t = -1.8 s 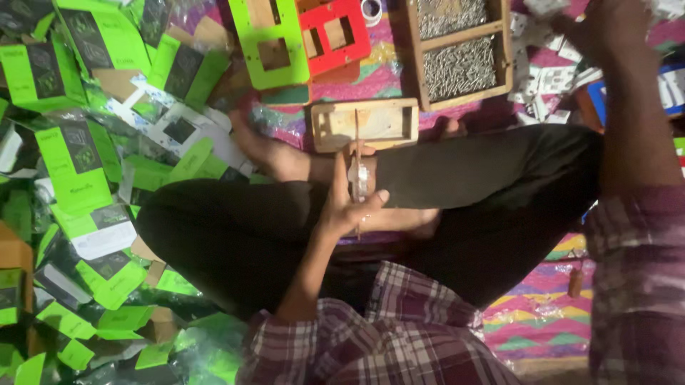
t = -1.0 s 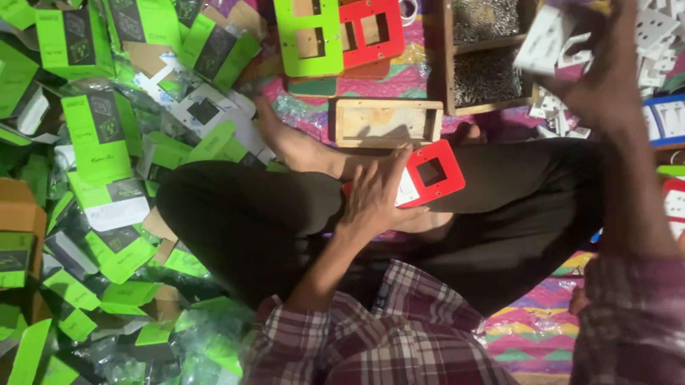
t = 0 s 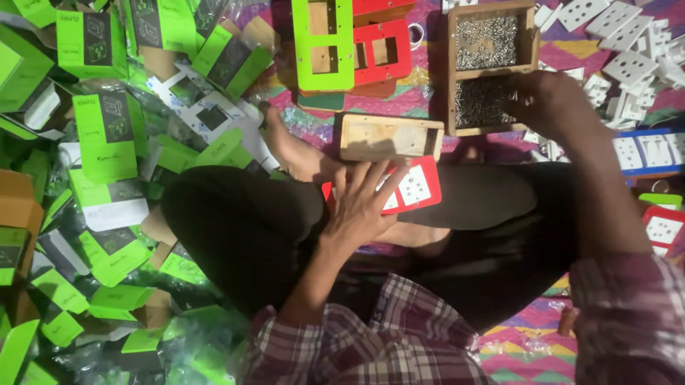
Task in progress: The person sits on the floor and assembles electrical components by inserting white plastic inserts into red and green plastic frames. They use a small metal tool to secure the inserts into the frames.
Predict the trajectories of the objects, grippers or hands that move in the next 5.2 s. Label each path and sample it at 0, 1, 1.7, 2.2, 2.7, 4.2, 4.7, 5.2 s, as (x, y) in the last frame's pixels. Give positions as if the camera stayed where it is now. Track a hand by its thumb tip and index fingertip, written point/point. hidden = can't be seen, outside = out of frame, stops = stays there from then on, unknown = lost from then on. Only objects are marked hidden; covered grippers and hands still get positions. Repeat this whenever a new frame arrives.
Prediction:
red plastic frame: (390, 190) (387, 192) (387, 190) (388, 190) (388, 191) (377, 176) (359, 179) (378, 186)
white socket insert: (414, 186) (411, 186) (411, 185) (414, 186) (415, 186) (389, 164) (365, 154) (381, 159)
left hand: (395, 213)/(404, 163) (406, 206)/(398, 170) (405, 203)/(398, 167) (409, 204)/(401, 168) (408, 204)/(402, 168) (392, 193)/(375, 146) (364, 188)/(375, 152) (370, 188)/(396, 172)
right hand: (502, 109)/(505, 84) (475, 113)/(477, 103) (458, 135)/(456, 132) (412, 171)/(411, 160) (410, 171)/(412, 154) (469, 49)/(475, 42) (469, 97)/(466, 99) (406, 153)/(402, 155)

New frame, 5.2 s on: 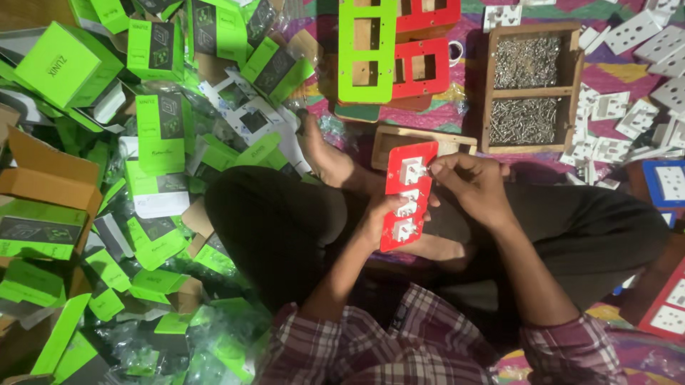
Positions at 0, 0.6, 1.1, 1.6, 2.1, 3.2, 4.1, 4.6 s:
right hand: (438, 167)/(433, 169) (438, 169)/(433, 171) (436, 169)/(432, 169) (434, 170)/(430, 168) (428, 172)/(426, 164) (433, 176)/(432, 164) (435, 175)/(434, 165) (433, 182)/(435, 165)

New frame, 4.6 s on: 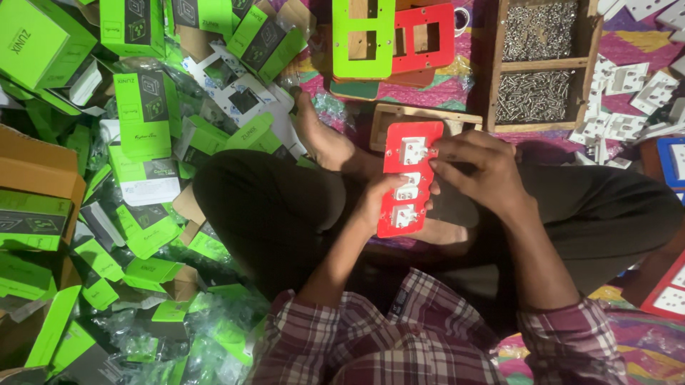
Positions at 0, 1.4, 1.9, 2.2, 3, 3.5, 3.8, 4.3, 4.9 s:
red plastic frame: (408, 180) (406, 177) (402, 176) (402, 178) (403, 155) (422, 181) (410, 167) stops
white socket insert: (413, 151) (409, 148) (403, 147) (404, 149) (428, 161) (444, 170) (427, 152) stops
left hand: (402, 178)/(428, 169) (395, 177)/(426, 172) (390, 176)/(424, 170) (390, 177)/(424, 171) (415, 180)/(397, 134) (436, 206)/(438, 170) (426, 187)/(421, 153) stops
right hand: (435, 166)/(438, 147) (443, 173)/(442, 155) (456, 169)/(439, 145) (457, 164)/(433, 148) (520, 102)/(526, 90) (527, 98)/(528, 83) (500, 129)/(497, 124) (458, 161)/(460, 154) (445, 166)/(446, 159)

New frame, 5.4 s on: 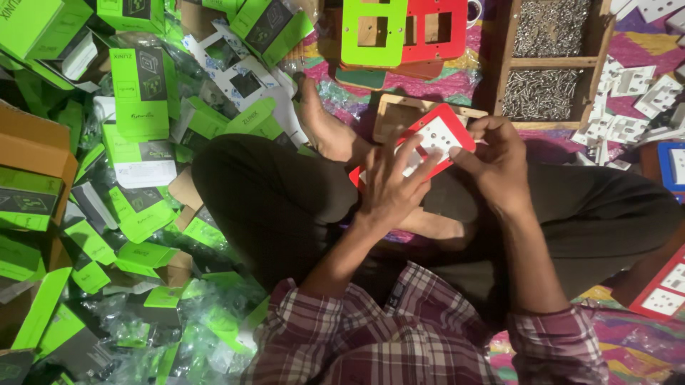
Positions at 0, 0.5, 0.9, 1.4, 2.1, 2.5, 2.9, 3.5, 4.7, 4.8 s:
red plastic frame: (417, 153) (406, 149) (399, 144) (414, 166) (414, 169) (413, 168) (413, 167) (413, 167) (415, 171) (409, 168)
white socket insert: (439, 138) (419, 130) (407, 125) (426, 138) (426, 145) hidden hidden hidden hidden hidden
left hand: (426, 179)/(438, 154) (419, 171)/(422, 147) (399, 158)/(393, 127) (412, 161)/(417, 138) (414, 162)/(417, 138) (414, 161)/(416, 137) (414, 162)/(418, 137) (417, 161)/(419, 137) (419, 165)/(421, 140) (415, 162)/(417, 139)
right hand: (452, 153)/(467, 134) (524, 29)/(536, 26) (535, 22)/(538, 23) (436, 135)/(438, 131) (429, 142)/(432, 133) (425, 143)/(430, 134) (428, 148)/(431, 134) (432, 145)/(436, 134) (441, 132)/(445, 129) (429, 145)/(438, 131)

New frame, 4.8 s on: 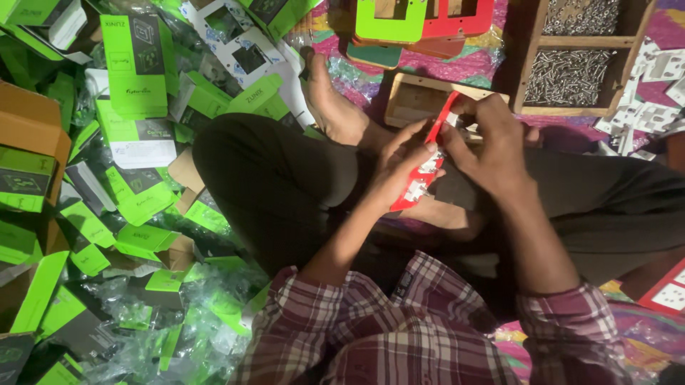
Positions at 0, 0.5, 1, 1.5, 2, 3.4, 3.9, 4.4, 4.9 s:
red plastic frame: (426, 155) (427, 154) (454, 108) (447, 111) (442, 110) hidden outside outside hidden
white socket insert: hidden hidden (490, 111) (486, 119) hidden hidden outside hidden hidden
wooden box base: (441, 105) (441, 105) (441, 105) (441, 105) (442, 118) hidden outside outside hidden
green plastic frame: (391, 11) (391, 11) (391, 11) (391, 11) (391, 11) (391, 11) outside (412, 116) (422, 106)
wooden box base: (390, 9) (390, 9) (390, 9) (390, 9) (390, 9) (390, 9) outside (426, 134) (423, 92)
left hand: (432, 148)/(435, 123) (433, 145)/(435, 118) (446, 136)/(510, 81) (407, 127)/(436, 75) (401, 121)/(425, 75) unknown
right hand: (449, 130)/(461, 115) (449, 118)/(457, 110) (668, 65)/(651, 72) (495, 134)/(498, 95) (452, 144)/(475, 83) (512, 77)/(522, 50) (506, 118)/(518, 83) (524, 128)/(519, 83) (502, 132)/(493, 86)

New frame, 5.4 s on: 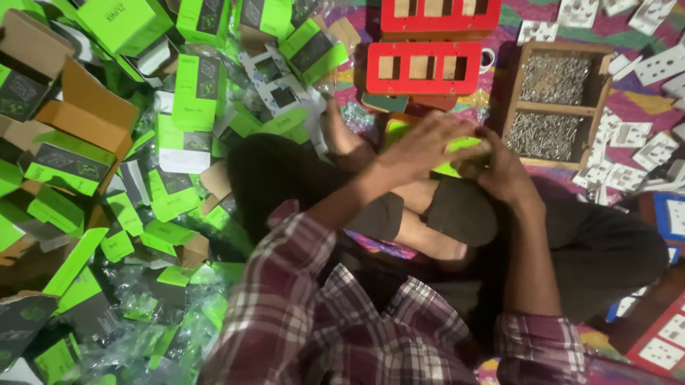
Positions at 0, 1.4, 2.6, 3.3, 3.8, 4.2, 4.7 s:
green plastic frame: (433, 148) (429, 154) (434, 155) (465, 163) (469, 134) (465, 135) (449, 209)
white socket insert: hidden hidden hidden (440, 167) (438, 152) (431, 153) (426, 196)
left hand: (436, 156)/(479, 138) (394, 139)/(398, 113) (397, 141)/(402, 115) (413, 153)/(416, 145) (414, 150)/(415, 144) (407, 147)/(411, 141) (422, 176)/(427, 174)
right hand: (462, 168)/(479, 129) (466, 155)/(482, 134) (608, 128)/(629, 96) (440, 172)/(445, 157) (446, 165)/(442, 172) (436, 170)/(433, 188) (523, 131)/(529, 126)

